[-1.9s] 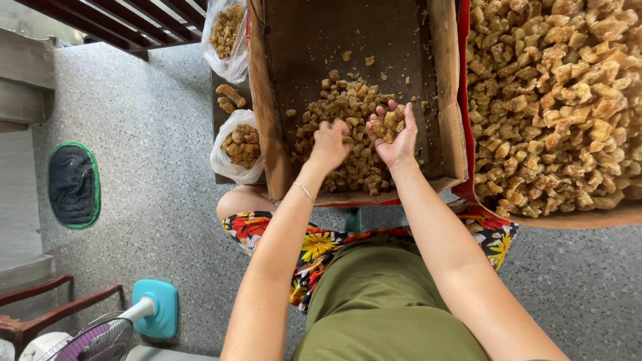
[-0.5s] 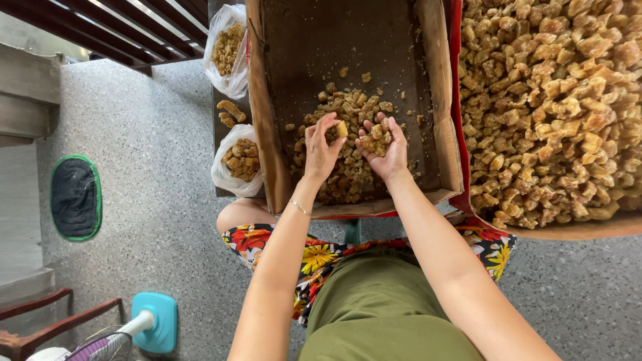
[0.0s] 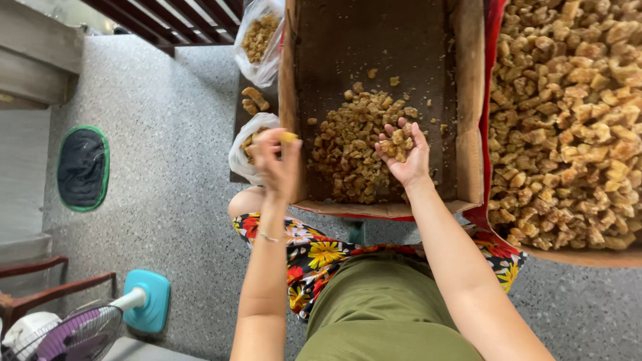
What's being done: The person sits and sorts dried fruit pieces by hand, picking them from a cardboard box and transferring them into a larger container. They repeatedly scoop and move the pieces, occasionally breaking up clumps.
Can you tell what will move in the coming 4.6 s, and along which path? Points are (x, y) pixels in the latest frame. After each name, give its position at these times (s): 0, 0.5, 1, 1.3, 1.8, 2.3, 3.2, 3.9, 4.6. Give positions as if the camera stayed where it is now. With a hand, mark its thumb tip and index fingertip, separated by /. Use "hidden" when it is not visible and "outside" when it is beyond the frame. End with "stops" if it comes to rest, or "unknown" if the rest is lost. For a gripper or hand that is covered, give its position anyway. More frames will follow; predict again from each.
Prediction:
left hand: (298, 143)/(282, 133) (245, 162)/(250, 148) (230, 153)/(212, 140) (256, 168)/(241, 161) (300, 140)/(298, 123) (346, 144)/(349, 135) (347, 134)/(351, 122) (381, 155)/(393, 145) (367, 136)/(363, 139)
right hand: (416, 125)/(402, 123) (418, 126)/(404, 124) (424, 126)/(407, 124) (424, 126)/(408, 125) (429, 127)/(409, 122) (422, 126)/(403, 120) (417, 124)/(394, 117) (404, 128)/(382, 118) (408, 127)/(387, 117)

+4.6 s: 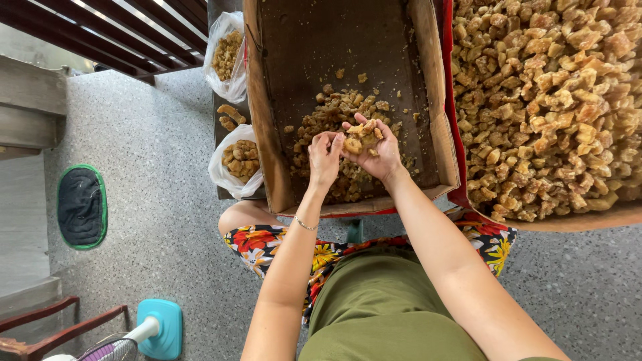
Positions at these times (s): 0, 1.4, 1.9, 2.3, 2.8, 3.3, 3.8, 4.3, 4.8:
handful of dried fruit pieces: (362, 138) (378, 135) hidden hidden hidden hidden hidden hidden hidden
handful of dried fruit pieces: hidden hidden hidden hidden (354, 134) (379, 130) (386, 134) (364, 132) (366, 141)
left hand: (340, 135)/(338, 138) (314, 169)/(311, 154) (332, 161)/(334, 142) (351, 163)/(358, 141) (332, 132)/(340, 124) (330, 119)/(334, 105) (354, 141)/(363, 118) (349, 130)/(349, 115) (358, 132)/(366, 112)
right hand: (379, 121)/(357, 114) (392, 115)/(381, 114) (527, 45)/(542, 31) (400, 99)/(398, 95) (373, 117)/(353, 120) (396, 119)/(379, 123) (399, 123)/(392, 123) (391, 114)/(366, 117) (384, 116)/(358, 120)

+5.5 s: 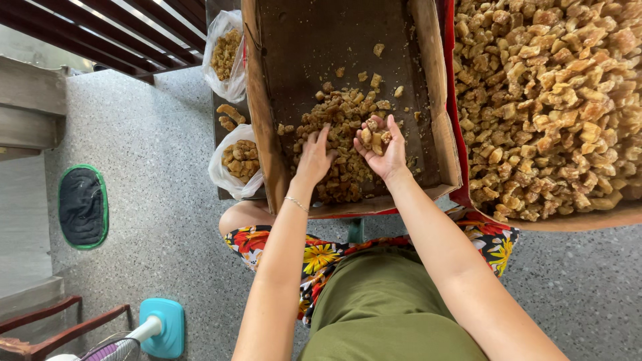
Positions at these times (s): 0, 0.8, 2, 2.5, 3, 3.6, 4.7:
handful of dried fruit pieces: (375, 137) (372, 142) (367, 138) (458, 84) hidden hidden hidden
left hand: (334, 154)/(326, 126) (361, 146)/(365, 119) (332, 143)/(330, 137) (301, 176)/(304, 174) (288, 133)/(287, 117) (308, 130)/(300, 117) (333, 126)/(332, 113)
right hand: (392, 117)/(376, 119) (391, 117)/(362, 121) (393, 115)/(363, 120) (494, 60)/(471, 68) unknown

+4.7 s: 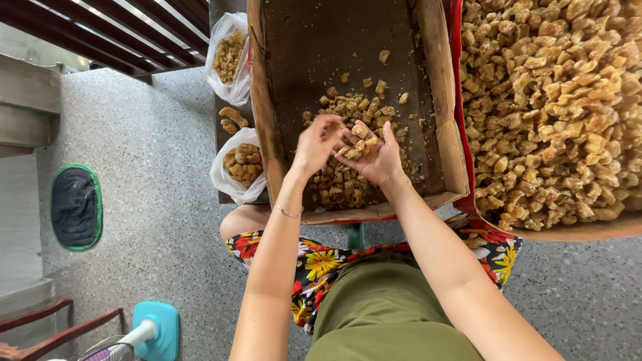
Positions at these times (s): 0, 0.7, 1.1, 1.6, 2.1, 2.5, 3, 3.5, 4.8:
handful of dried fruit pieces: (360, 144) (381, 139) (381, 141) (371, 146) (377, 142) (371, 143) (371, 148) hidden hidden
left hand: (340, 133)/(339, 120) (317, 145)/(317, 133) (333, 139)/(338, 123) (348, 147)/(368, 131) (332, 143)/(339, 131) (328, 145)/(330, 136) (323, 169)/(324, 159) stops
right hand: (390, 123)/(356, 122) (394, 121)/(382, 118) (401, 122)/(382, 119) (393, 124)/(366, 123) (400, 126)/(379, 123) (395, 123)/(368, 120) (382, 126)/(372, 133) (622, 19)/(630, 11) (383, 96)/(367, 101)

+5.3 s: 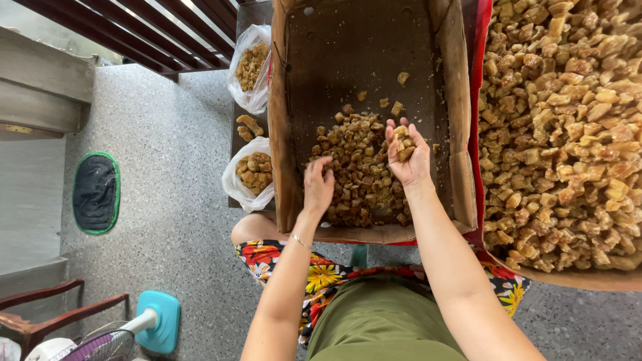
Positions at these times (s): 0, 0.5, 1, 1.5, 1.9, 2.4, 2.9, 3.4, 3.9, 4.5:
handful of dried fruit pieces: (403, 143) (393, 146) (396, 141) (398, 140) (397, 140) (388, 147) (386, 148) (389, 144) (378, 147) (371, 154)
left hand: (330, 171)/(330, 158) (350, 115)/(344, 94) (344, 121)/(349, 117) (341, 131)/(355, 116) (345, 120)/(347, 110) (382, 140)/(388, 126) (330, 129)/(340, 116) (321, 142)/(331, 127) (336, 142)/(345, 132) (348, 151)/(363, 118)
right hand: (413, 123)/(401, 119) (412, 124)/(397, 130) (403, 136)/(398, 118) (412, 131)/(400, 114) (414, 131)/(399, 114) (411, 126)/(383, 117) (395, 132)/(385, 122) (402, 128)/(388, 121) (396, 128)/(378, 122) (390, 128)/(364, 129)

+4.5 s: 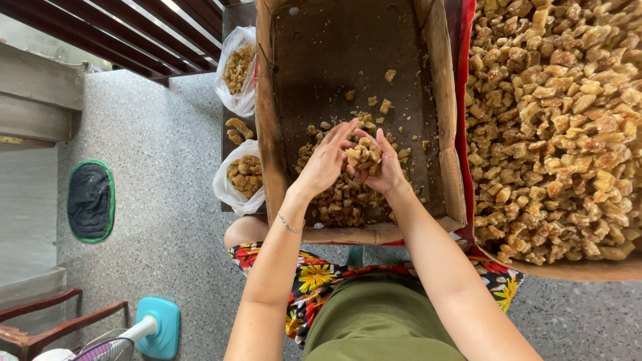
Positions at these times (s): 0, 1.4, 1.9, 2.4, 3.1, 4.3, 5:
handful of dried fruit pieces: (364, 155) (440, 121) hidden hidden hidden hidden hidden
left hand: (340, 155)/(354, 121) (313, 200)/(314, 185) (319, 197)/(321, 184) (322, 196)/(324, 184) (318, 193)/(319, 181) (313, 204)/(312, 193) (385, 168)/(392, 145)
right hand: (383, 129)/(357, 131) (450, 104)/(448, 94) (543, 134)/(598, 102) (575, 64)/(619, 27) (512, 84)/(551, 50) (406, 172)/(399, 161) (426, 148)/(419, 137)

